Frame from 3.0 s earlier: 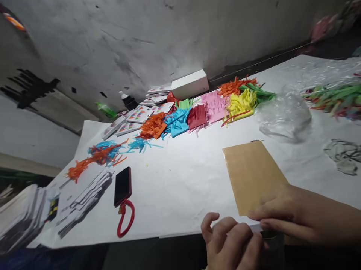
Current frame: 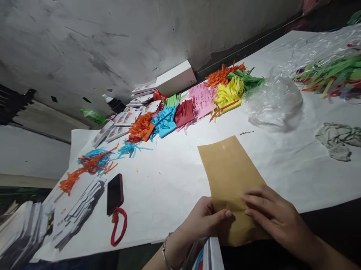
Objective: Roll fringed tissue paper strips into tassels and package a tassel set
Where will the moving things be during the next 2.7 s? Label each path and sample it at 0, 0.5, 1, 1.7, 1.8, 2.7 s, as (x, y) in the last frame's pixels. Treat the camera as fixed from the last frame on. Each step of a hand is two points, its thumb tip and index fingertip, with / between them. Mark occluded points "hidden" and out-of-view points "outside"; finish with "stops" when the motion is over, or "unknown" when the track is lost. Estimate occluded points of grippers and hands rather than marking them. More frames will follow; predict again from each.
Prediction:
tan sticker sheet: (236, 189) (229, 188) (230, 185) (222, 186) stops
packaged tassel set with printed card: (208, 256) (208, 256) (208, 256) (197, 262) outside outside
left hand: (234, 214)/(242, 210) (228, 203)/(239, 211) (227, 198)/(238, 205) (183, 189)/(188, 186) (177, 205)/(180, 194) (184, 241)/(191, 233)
right hand: (248, 207)/(238, 201) (237, 198)/(228, 201) (240, 198)/(230, 202) (221, 261)/(216, 208) (218, 244)/(211, 205) (210, 248)/(211, 258)

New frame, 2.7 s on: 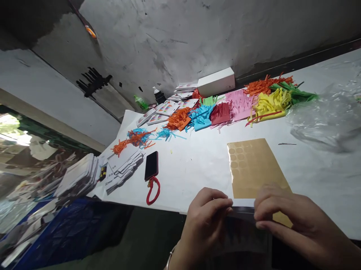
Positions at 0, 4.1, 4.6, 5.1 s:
tan sticker sheet: (257, 176) hidden hidden (281, 161)
crumpled clear plastic bag: (324, 124) (324, 124) (336, 111) (335, 113)
thin dark pin: (287, 144) (287, 144) (287, 144) (301, 136)
right hand: (259, 216)/(261, 223) (270, 142)/(265, 136) (300, 139)/(292, 137) (297, 139)/(299, 135)

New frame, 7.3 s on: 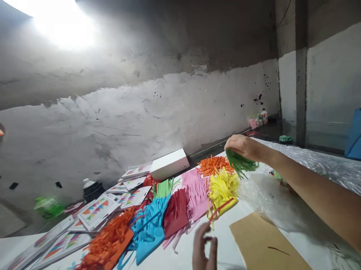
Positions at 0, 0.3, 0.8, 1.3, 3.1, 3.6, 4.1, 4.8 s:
stack of green fringed tissue: (240, 160) outside outside outside outside (208, 176) (242, 174) (242, 174)
right hand: (225, 153)/(224, 152) (212, 231)/(208, 238) outside outside unknown

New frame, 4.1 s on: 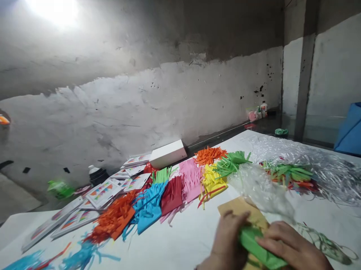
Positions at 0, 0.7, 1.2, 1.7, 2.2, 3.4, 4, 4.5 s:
light green fringed tissue sheets: (261, 248) outside outside outside outside outside stops
left hand: (250, 238)/(252, 212) outside outside outside outside outside outside outside
right hand: (279, 247)/(258, 243) outside outside outside outside outside outside outside

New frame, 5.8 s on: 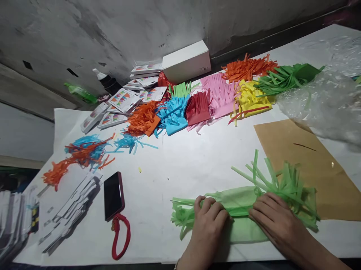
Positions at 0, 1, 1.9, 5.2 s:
rolled green tissue tassel: (238, 212) (237, 212) (243, 213) outside
left hand: (231, 212)/(228, 218) (232, 208)/(234, 216) (237, 209)/(235, 217) outside
right hand: (258, 213)/(249, 217) (248, 214)/(241, 218) (255, 214)/(246, 217) outside

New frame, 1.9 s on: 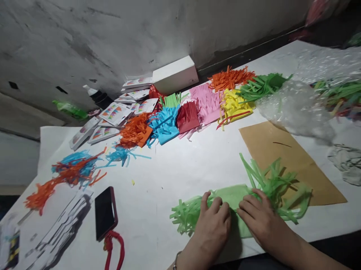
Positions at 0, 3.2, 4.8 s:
rolled green tissue tassel: (234, 212) outside (251, 244)
left hand: (228, 209)/(227, 217) outside/(330, 147) unknown
right hand: (244, 211)/(236, 215) outside/(347, 186) (261, 239)/(261, 254)

